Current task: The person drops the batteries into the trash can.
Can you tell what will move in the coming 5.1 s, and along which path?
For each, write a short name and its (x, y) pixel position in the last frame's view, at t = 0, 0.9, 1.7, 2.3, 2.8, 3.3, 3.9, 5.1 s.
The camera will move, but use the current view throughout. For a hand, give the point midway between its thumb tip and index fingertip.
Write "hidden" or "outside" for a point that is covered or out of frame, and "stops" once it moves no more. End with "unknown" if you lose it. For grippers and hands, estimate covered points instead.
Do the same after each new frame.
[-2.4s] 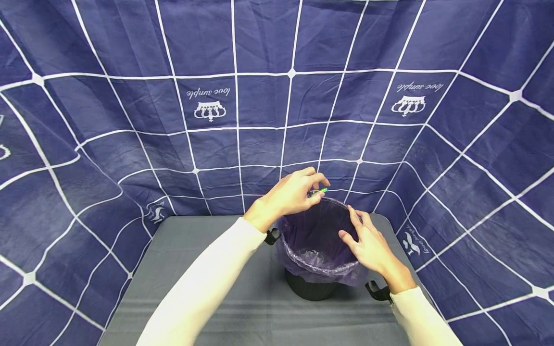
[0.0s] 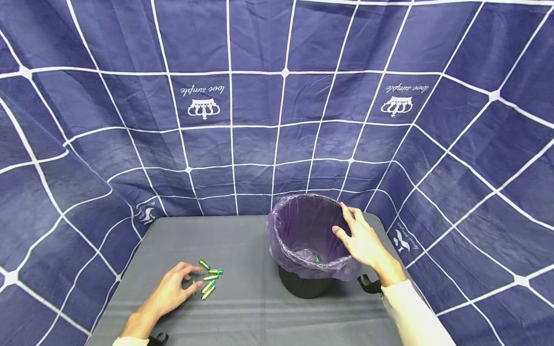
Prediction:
green and gold battery: (194, 291) (194, 291) (191, 286) (199, 272) (216, 249) (241, 221) (278, 198) (305, 255)
left hand: (196, 281) (192, 293) (189, 293) (196, 276) (214, 253) (241, 224) (280, 202) (312, 192)

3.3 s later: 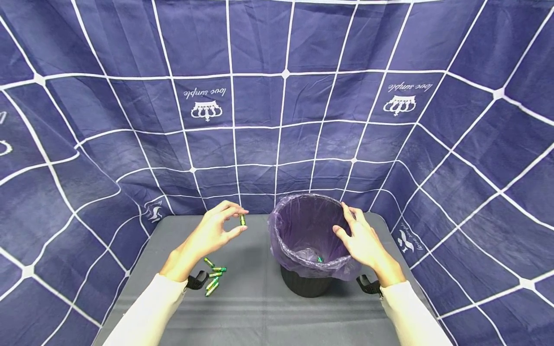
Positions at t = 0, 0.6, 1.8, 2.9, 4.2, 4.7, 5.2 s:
green and gold battery: (242, 220) (279, 198) (305, 254) hidden hidden hidden hidden
left hand: (241, 224) (280, 202) (312, 192) (264, 209) (211, 253) (208, 265) (206, 265)

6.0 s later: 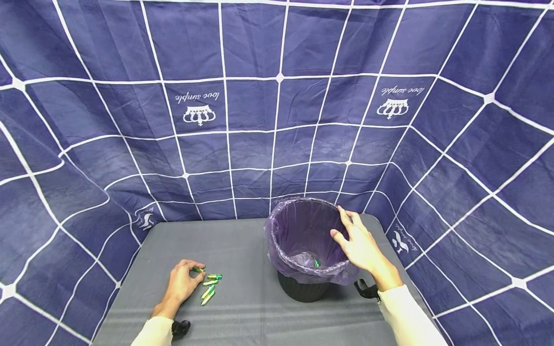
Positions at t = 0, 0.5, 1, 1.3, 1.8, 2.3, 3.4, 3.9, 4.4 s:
green and gold battery: (198, 270) (195, 268) (201, 250) (211, 239) (232, 219) (258, 201) (303, 195) hidden hidden
left hand: (197, 275) (194, 272) (199, 255) (208, 243) (228, 222) (256, 202) (305, 198) (290, 204) (274, 207)

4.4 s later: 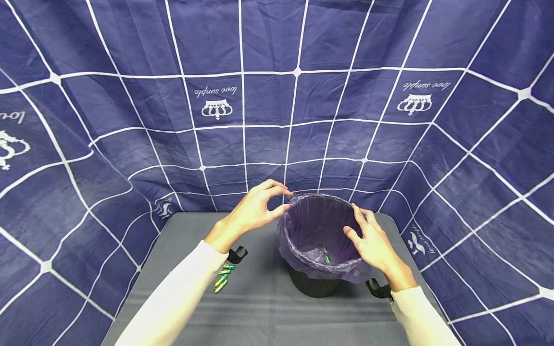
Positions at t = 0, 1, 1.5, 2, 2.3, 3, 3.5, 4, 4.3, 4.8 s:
green and gold battery: (228, 267) (228, 267) (228, 267) (228, 267) (228, 267) (230, 266) (230, 267) (232, 266) (233, 263) (238, 252)
left hand: (287, 202) (252, 222) (239, 240) (230, 256) (228, 268) (229, 272) (230, 271) (231, 271) (233, 268) (237, 256)

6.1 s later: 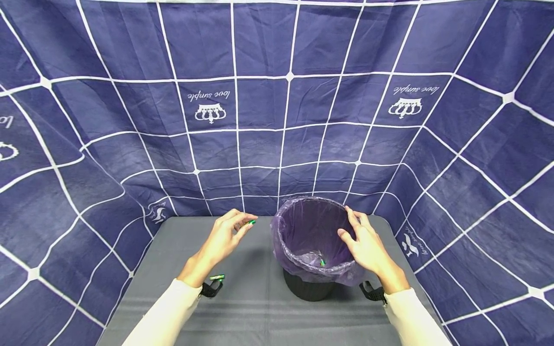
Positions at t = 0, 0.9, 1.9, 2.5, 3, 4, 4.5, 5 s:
green and gold battery: (250, 223) (284, 199) (312, 196) (302, 259) stops
left hand: (250, 225) (285, 201) (313, 196) (314, 196) (302, 199) (259, 222) (241, 240) (228, 259)

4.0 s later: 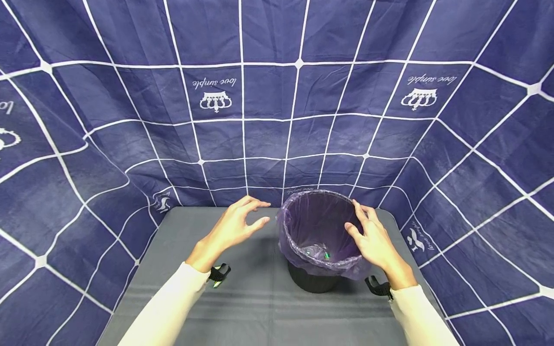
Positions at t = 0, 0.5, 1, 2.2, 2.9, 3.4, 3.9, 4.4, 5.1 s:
green and gold battery: (223, 269) (223, 269) (223, 269) (223, 269) (222, 265) (222, 264) (221, 256) (229, 245) (240, 230)
left hand: (265, 215) (246, 233) (233, 251) (218, 270) (217, 271) (217, 269) (219, 260) (227, 246) (238, 232)

